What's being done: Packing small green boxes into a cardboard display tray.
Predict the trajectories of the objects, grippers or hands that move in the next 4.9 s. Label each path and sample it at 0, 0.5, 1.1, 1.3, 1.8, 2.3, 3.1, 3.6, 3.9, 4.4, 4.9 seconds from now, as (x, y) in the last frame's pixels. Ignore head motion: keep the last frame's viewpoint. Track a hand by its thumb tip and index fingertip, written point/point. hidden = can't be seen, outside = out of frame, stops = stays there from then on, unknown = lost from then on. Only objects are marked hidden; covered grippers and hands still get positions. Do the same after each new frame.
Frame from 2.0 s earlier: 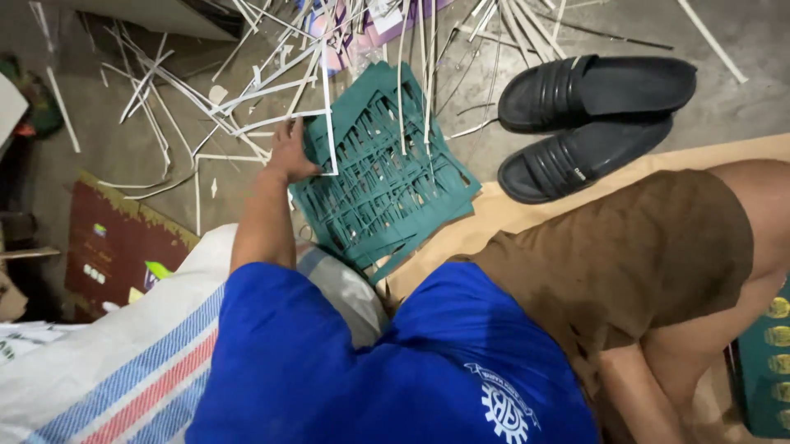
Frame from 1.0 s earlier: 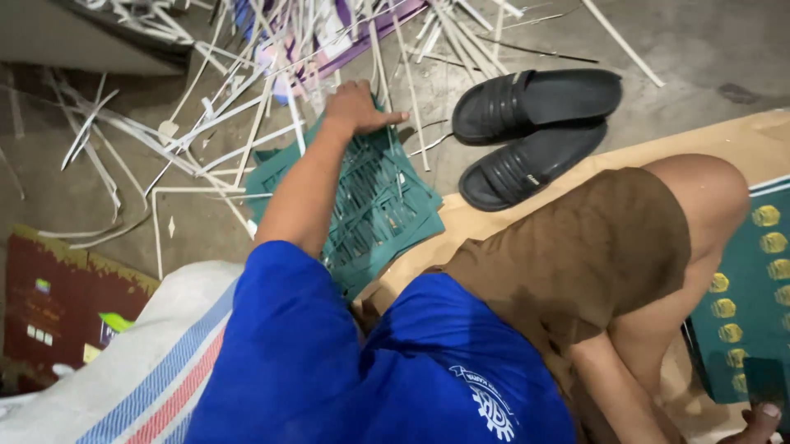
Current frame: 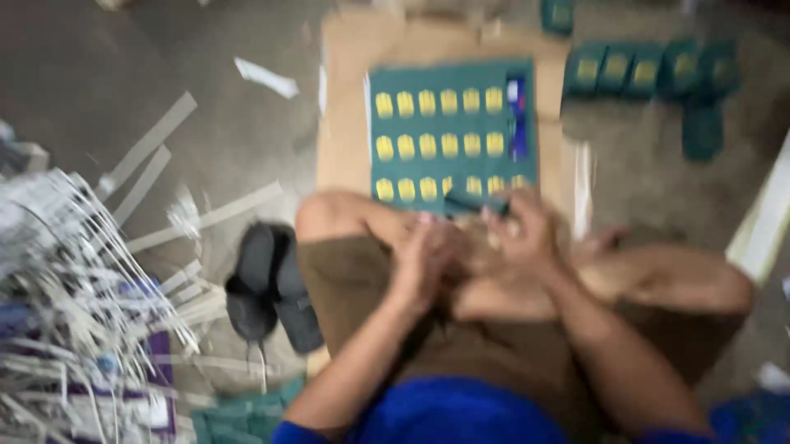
small stack of green tags: (475, 203) (470, 234) (503, 237) (503, 245) (491, 241) (472, 241) (476, 262) (475, 246) (493, 251) (486, 239) (473, 248)
left hand: (422, 222)/(425, 227) (458, 200)/(460, 205) (479, 208)/(500, 235) (482, 215)/(516, 239) (471, 208)/(491, 229) (454, 195)/(475, 213) (471, 225)/(477, 247) (462, 213)/(474, 223) (487, 236)/(490, 228) (463, 214)/(457, 206) (462, 217)/(466, 230)
right hand: (490, 211)/(496, 195) (479, 248)/(481, 224) (526, 237)/(516, 237) (529, 240)/(520, 245) (510, 248)/(504, 238) (491, 267)/(516, 229) (494, 280)/(492, 260) (519, 240)/(505, 236) (522, 239)/(493, 239) (499, 251)/(506, 230) (490, 263)/(491, 241)

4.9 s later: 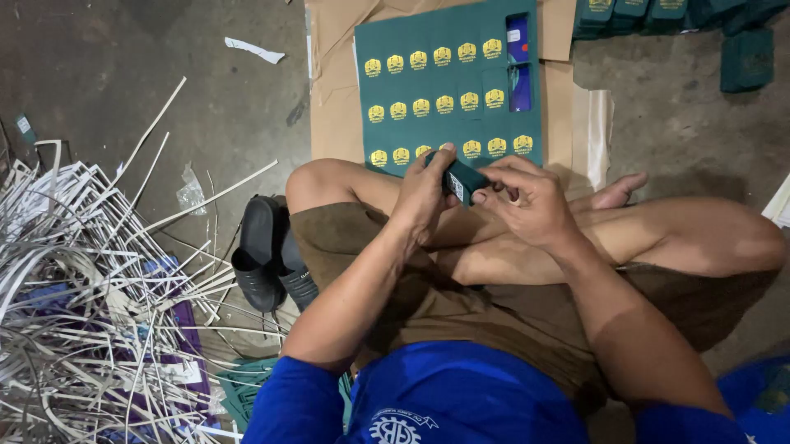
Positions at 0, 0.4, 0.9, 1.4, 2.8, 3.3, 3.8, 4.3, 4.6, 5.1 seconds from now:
small stack of green tags: (460, 180) (463, 193) (470, 190) (466, 204) (764, 44) (755, 44) (752, 45) (722, 60) stops
left hand: (448, 145)/(456, 160) (451, 161)/(467, 186) (457, 157)/(471, 176) (475, 166)/(478, 168) (494, 163)/(458, 110) (496, 179)/(448, 128) (496, 171)/(445, 124) (458, 117)/(457, 107) stops
right hand: (476, 197)/(478, 171) (501, 191)/(493, 189) (511, 187)/(497, 172) (473, 219)/(480, 205) (745, 75)/(783, 51) (738, 66)/(784, 32) (741, 60)/outside (498, 118)/(519, 105) (498, 118)/(515, 118) (496, 115)/(511, 112)

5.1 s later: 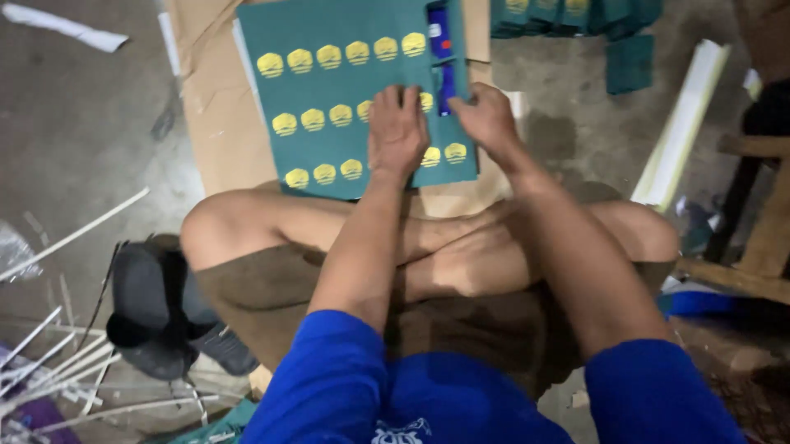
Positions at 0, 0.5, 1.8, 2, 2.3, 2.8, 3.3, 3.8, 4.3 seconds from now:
small stack of green tags: (456, 153) (456, 153) (449, 144) (448, 140) (438, 142) (425, 134) (447, 181) (437, 211) (451, 234)
left hand: (418, 110)/(415, 94) (416, 111)/(415, 74) (411, 114)/(412, 73) (412, 104)/(411, 82) (447, 115)/(428, 117) (442, 117)/(433, 124) (462, 168)/(449, 156) (431, 196)/(445, 207) (440, 233)/(485, 260)
right hand: (450, 104)/(462, 101) (455, 110)/(436, 117) (460, 107)/(440, 118) (459, 106)/(441, 117) (455, 101)/(437, 114) (470, 105)/(466, 115) (480, 218)/(490, 177) (468, 237)/(465, 219) (490, 249)/(480, 246)

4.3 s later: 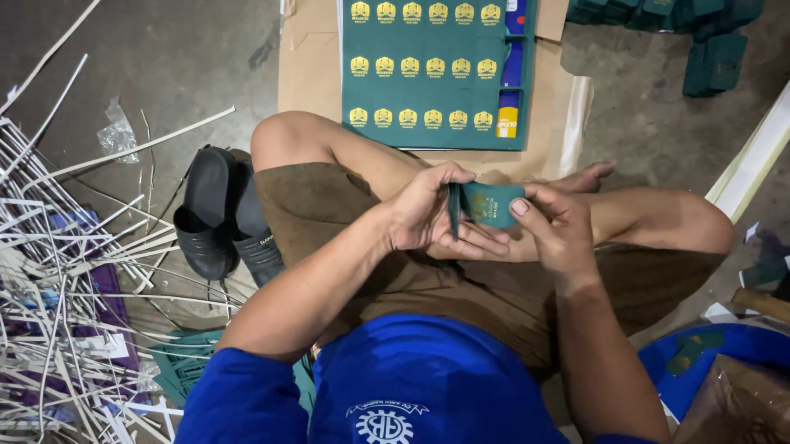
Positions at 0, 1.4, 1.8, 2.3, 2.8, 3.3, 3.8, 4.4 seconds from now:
small stack of green tags: (486, 205) (465, 185) (471, 203) (473, 200) (472, 210) (479, 218) stops
left hand: (467, 172)/(507, 213) (468, 157)/(471, 170) (476, 198)/(474, 177) (460, 163)/(462, 182) (455, 170)/(459, 192) (463, 182)/(476, 208) (466, 185)/(479, 203) (467, 184)/(483, 202)
right hand: (515, 204)/(505, 201) (504, 212)/(499, 190) (497, 206)/(474, 193) (482, 217)/(497, 181) (494, 228)/(493, 203) (520, 222)/(507, 208) (528, 224)/(519, 209) (530, 219)/(506, 209)

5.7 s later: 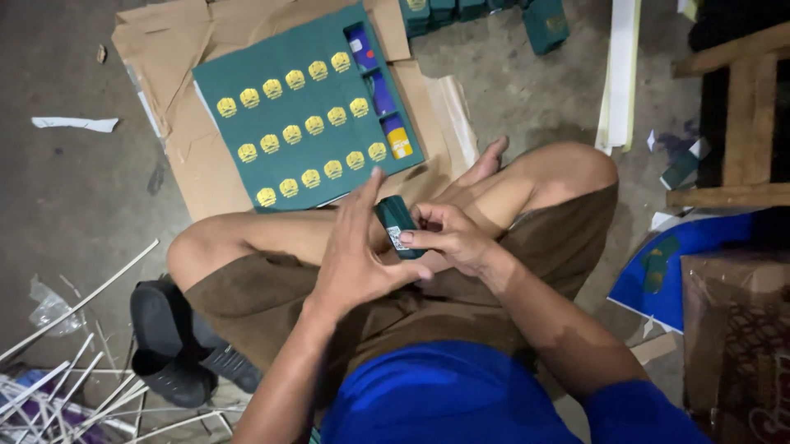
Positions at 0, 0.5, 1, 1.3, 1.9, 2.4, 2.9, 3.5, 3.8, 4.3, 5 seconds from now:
small stack of green tags: (399, 227) (399, 213) (561, 9) (561, 7) (553, 20) (557, 34) stops
small stack of green tags: (339, 59) (339, 59) (339, 59) (339, 59) (339, 59) (339, 59) (339, 59) (340, 70) (340, 75) (341, 82) (332, 76)
left hand: (418, 252)/(386, 174) (421, 248)/(417, 198) (342, 204)/(309, 169) (344, 204)/(313, 174) (344, 199)/(314, 172) (325, 111)/(319, 111) (313, 104)/(308, 88) (314, 102)/(312, 87) (314, 106)/(311, 89) (317, 88)/(307, 56) (319, 84)/(302, 52)
right hand: (408, 239)/(409, 233) (414, 233)/(414, 220) (551, 38)/(577, 28) (559, 31)/(575, 17) (547, 47)/(569, 23) (410, 96)/(408, 88) (350, 86)/(359, 68) (359, 78)/(368, 81) (361, 81)/(364, 83) (333, 66)/(337, 73) (331, 53)/(330, 71)

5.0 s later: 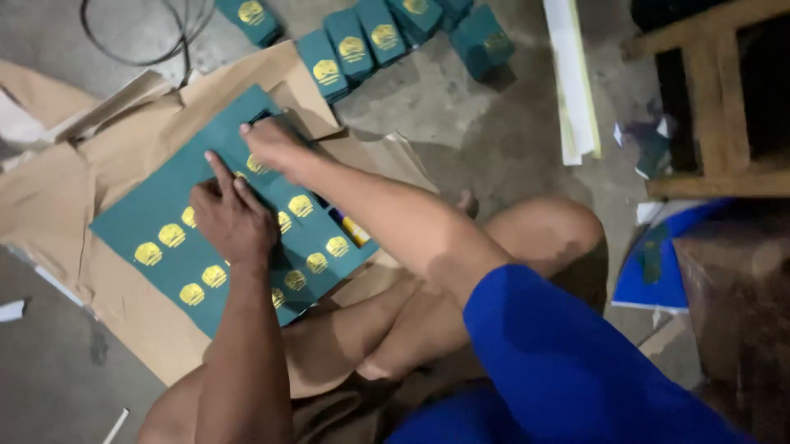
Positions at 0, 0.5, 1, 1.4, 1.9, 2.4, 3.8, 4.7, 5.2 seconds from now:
small stack of green tags: (253, 154) (275, 171) (269, 164) (271, 173) (273, 178) (253, 189) (245, 180) (333, 398) outside
left hand: (240, 182)/(208, 154) (254, 193)/(226, 164) (278, 155)/(251, 162) (275, 168)/(260, 176) (273, 165)/(262, 169) (280, 180)/(261, 170) (300, 196)/(208, 193) (323, 334)/(294, 285) (287, 382)/(332, 353)
right hand: (243, 125)/(248, 140) (264, 140)/(255, 147) (270, 137)/(265, 150) (266, 140)/(261, 150) (270, 140)/(272, 161) (275, 189)/(239, 165) (269, 188)/(252, 172) (347, 367)/(346, 345) (387, 440)/(380, 410)

